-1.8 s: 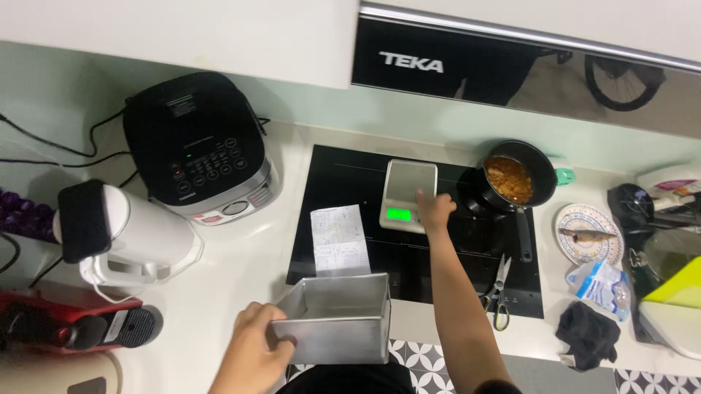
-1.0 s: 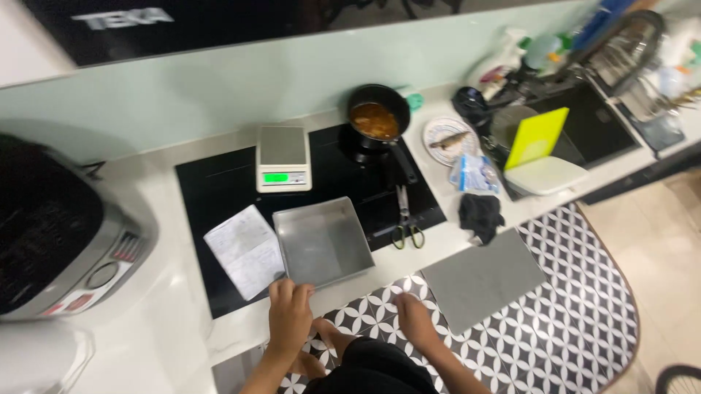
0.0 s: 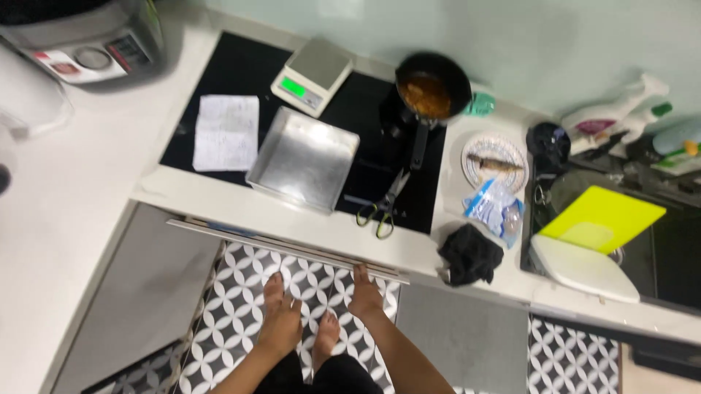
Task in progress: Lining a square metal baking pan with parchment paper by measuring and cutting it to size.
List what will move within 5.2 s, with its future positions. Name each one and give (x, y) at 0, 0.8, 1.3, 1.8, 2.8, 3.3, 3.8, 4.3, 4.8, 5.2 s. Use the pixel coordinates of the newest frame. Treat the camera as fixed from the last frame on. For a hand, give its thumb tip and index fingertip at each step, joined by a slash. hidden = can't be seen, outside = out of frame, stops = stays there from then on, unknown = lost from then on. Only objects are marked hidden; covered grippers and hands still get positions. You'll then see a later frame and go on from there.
square metal baking pan: (303, 160) (303, 160) (303, 160) (303, 160) (370, 125) (308, 159) (296, 145) (268, 143) (298, 148) (335, 131)
white digital kitchen scale: (313, 76) (313, 76) (313, 76) (313, 76) (313, 76) (313, 76) (313, 76) (300, 66) (255, 51) (255, 51)
handwritten paper note: (226, 132) (226, 132) (226, 132) (226, 132) (200, 104) (182, 54) stops
grey-fronted kitchen drawer: (287, 251) (281, 288) (281, 290) (281, 264) (281, 264) hidden hidden hidden hidden hidden
orange and white baking paper box: hidden (376, 279) (383, 312) (320, 282) (117, 157) stops
left hand: (296, 320)/(300, 299) (282, 362)/(285, 351) (283, 356)/(287, 346) (349, 334)/(348, 301) (195, 133)/(200, 106) (220, 100)/(215, 110) (246, 151)/(247, 131) (218, 160)/(216, 136) (251, 150)/(253, 130) (256, 173)/(255, 166)
right hand: (353, 305)/(358, 265) (365, 306)/(386, 298) (390, 344)/(403, 330) (343, 334)/(353, 295) (395, 162)/(399, 163) (344, 165)/(351, 170) (334, 149)/(341, 152) (311, 80)/(324, 70) (290, 81)/(286, 69) (250, 92)/(250, 77)

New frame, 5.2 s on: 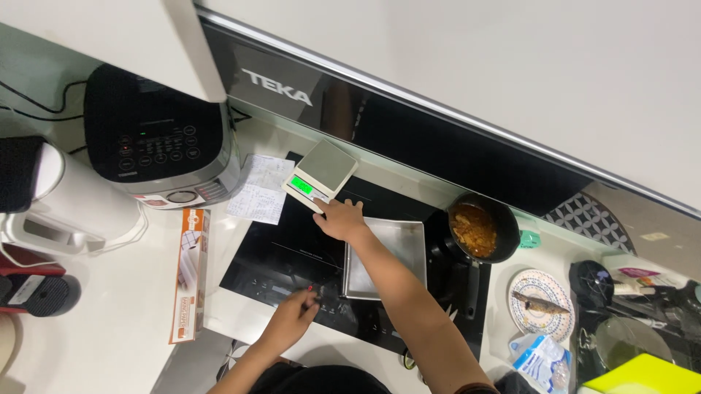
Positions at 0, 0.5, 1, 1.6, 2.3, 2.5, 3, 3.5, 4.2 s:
orange and white baking paper box: (189, 275) (189, 275) (197, 274) (261, 280) (346, 306) (349, 303) (347, 305) (371, 285) (351, 292)
white parchment paper sheet: hidden hidden hidden hidden hidden hidden hidden (338, 332) (328, 312)
left hand: (317, 306)/(314, 294) (261, 321)/(259, 311) (201, 315)/(183, 311) (272, 318)/(253, 317) (327, 338)/(355, 325) (326, 328)/(352, 314) (338, 336)/(347, 327) (305, 355)/(323, 336) (323, 310)/(310, 294)
right hand: (316, 218)/(314, 200) (321, 220)/(316, 198) (321, 222)/(317, 199) (288, 252)/(290, 231) (380, 292)/(332, 327) (390, 288)/(337, 314) (383, 285)/(337, 310) (392, 280)/(360, 290) (375, 287)/(347, 295)

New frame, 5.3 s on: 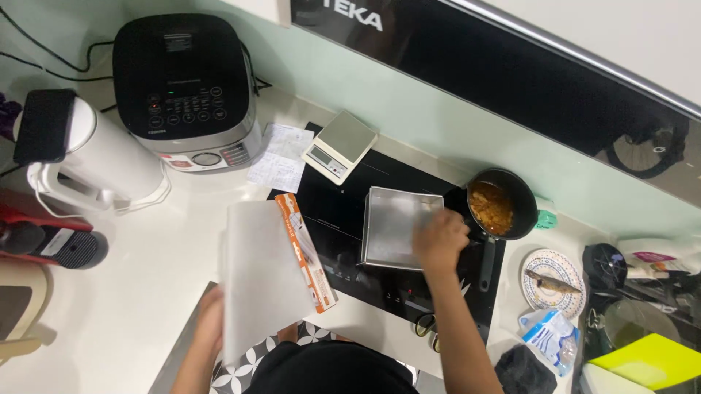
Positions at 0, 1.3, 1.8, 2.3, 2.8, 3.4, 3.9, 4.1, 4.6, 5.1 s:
square metal baking pan: (401, 228) (371, 252) (375, 258) stops
white parchment paper sheet: (261, 276) (354, 270) (354, 274) (358, 270) (365, 260) stops
left hand: (234, 294)/(242, 287) (333, 325)/(332, 325) (336, 313)/(343, 326) (332, 329)/(328, 328) (292, 291)/(284, 269) (280, 275)/(271, 249) (277, 275)/(271, 248) (276, 276)/(271, 249) (272, 274)/(271, 249) (266, 273)/(272, 248)
right hand: (417, 224)/(441, 210) (401, 278)/(410, 289) (378, 309)/(383, 301) (359, 340)/(370, 324) (383, 325)/(387, 316) (390, 319)/(391, 313) stops

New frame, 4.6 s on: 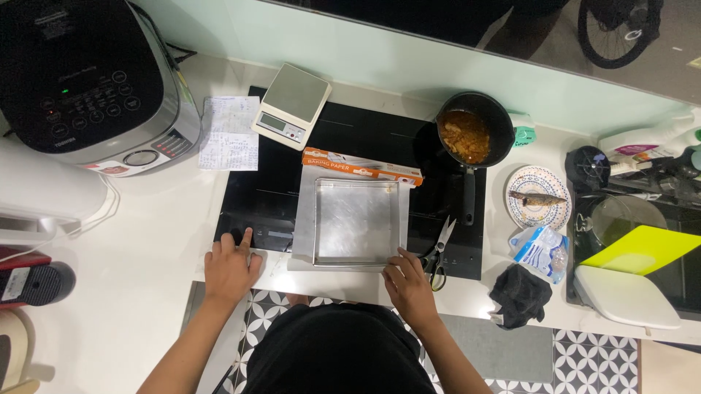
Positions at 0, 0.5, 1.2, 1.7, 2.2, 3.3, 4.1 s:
square metal baking pan: (356, 222) (356, 222) (364, 208) (361, 207) (370, 206) (378, 180) (377, 180)
orange and white baking paper box: (361, 167) (361, 167) (361, 152) (369, 142) stops
white parchment paper sheet: (350, 220) (350, 220) (363, 209) (360, 209) (364, 210) (371, 182) (371, 181)
left hand: (256, 256)/(248, 231) (249, 256)/(249, 229) (250, 259)/(246, 231) (248, 262)/(247, 232) (246, 264)/(246, 235) (327, 226)/(337, 217) (330, 223)/(343, 208)
right hand: (386, 278)/(386, 269) (387, 276)/(386, 269) (412, 245)/(412, 241) (408, 250)/(406, 243) (415, 244)/(414, 238) (426, 217)/(428, 214) (384, 283)/(392, 279)

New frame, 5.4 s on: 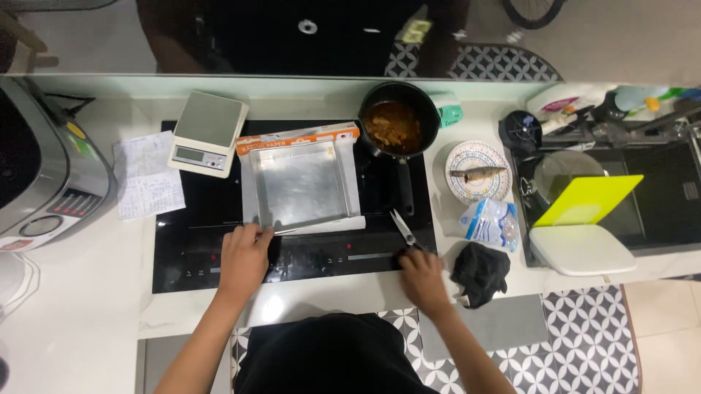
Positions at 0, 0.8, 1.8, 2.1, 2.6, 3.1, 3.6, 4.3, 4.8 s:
square metal baking pan: (301, 187) (296, 198) (303, 209) (305, 216) (305, 218) (301, 223) (307, 226) stops
orange and white baking paper box: (298, 138) (298, 138) (300, 151) (303, 140) (300, 140) (268, 167) (254, 187) (212, 212) (214, 216)
white parchment paper sheet: (301, 189) (296, 199) (298, 210) (299, 215) (299, 218) (293, 228) (284, 229) stops
left hand: (262, 243)/(270, 228) (254, 262)/(266, 245) (297, 265)/(305, 254) (297, 272)/(305, 262) (299, 275)/(307, 265) (309, 280)/(316, 271) (241, 232)/(208, 226) (211, 243)/(211, 246) (212, 248)/(192, 246)
right hand: (403, 275)/(402, 263) (345, 246)/(333, 235) (309, 162)/(301, 146) (309, 149)/(301, 139) (289, 162)/(294, 129) (280, 189)/(260, 163) (276, 211)/(246, 222) (433, 244)/(432, 243) (416, 246)/(420, 234)

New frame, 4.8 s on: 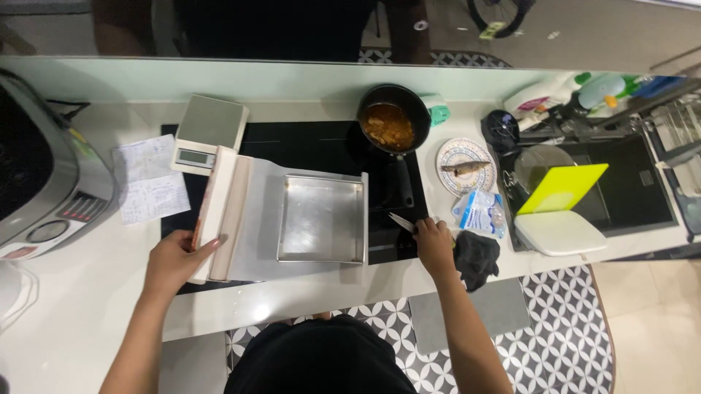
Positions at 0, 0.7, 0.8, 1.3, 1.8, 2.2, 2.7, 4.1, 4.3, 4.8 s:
black and green-handled scissors: (414, 230) (248, 288) (227, 316) (227, 324) (227, 306) (228, 295) (231, 276) (240, 257) (242, 255) (250, 247)
left hand: (220, 245)/(198, 246) (254, 323)/(232, 284) (244, 334)/(242, 313) (231, 341)/(240, 322) (232, 323)/(240, 314) (230, 318)/(240, 304) (232, 297)/(239, 293) (244, 280)/(248, 270) (248, 274)/(251, 266) (259, 259)/(259, 253)
right hand: (415, 237)/(417, 225) (248, 280)/(248, 278) (237, 292)/(234, 293) (249, 266)/(252, 275) (247, 272)/(250, 280) (246, 273)/(252, 282) (244, 273)/(248, 286) (262, 214)/(250, 214) (263, 213)/(250, 211) (265, 212)/(257, 212)

